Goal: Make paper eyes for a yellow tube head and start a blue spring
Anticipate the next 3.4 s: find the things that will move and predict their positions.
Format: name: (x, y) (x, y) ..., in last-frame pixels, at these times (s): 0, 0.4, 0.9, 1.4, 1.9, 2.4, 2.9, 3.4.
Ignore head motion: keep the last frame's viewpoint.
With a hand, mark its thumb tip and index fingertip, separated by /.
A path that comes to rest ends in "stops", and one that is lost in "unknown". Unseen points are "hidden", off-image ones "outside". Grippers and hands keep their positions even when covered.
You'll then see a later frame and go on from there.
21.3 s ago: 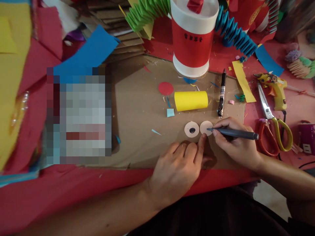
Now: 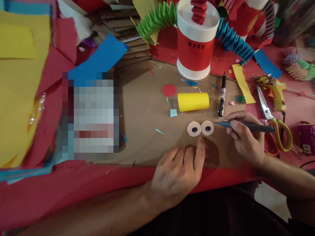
dark gray marker pen: (245, 127) (238, 132) (237, 132) (235, 133) (234, 133) (237, 131) (230, 135) (220, 134)
left hand: (204, 151)/(200, 139) (206, 153)/(203, 137) (203, 152)/(204, 136) (203, 151)/(203, 138) (202, 151)/(203, 138) (203, 151)/(203, 137) (202, 151)/(196, 140) (196, 149)/(194, 139)
right hand: (231, 121)/(225, 123) (219, 129)/(219, 133) (219, 130)/(217, 132) (216, 131)/(217, 135) (217, 130)/(217, 135) (218, 128)/(217, 133) (209, 133)/(210, 135) (203, 133)/(203, 134)

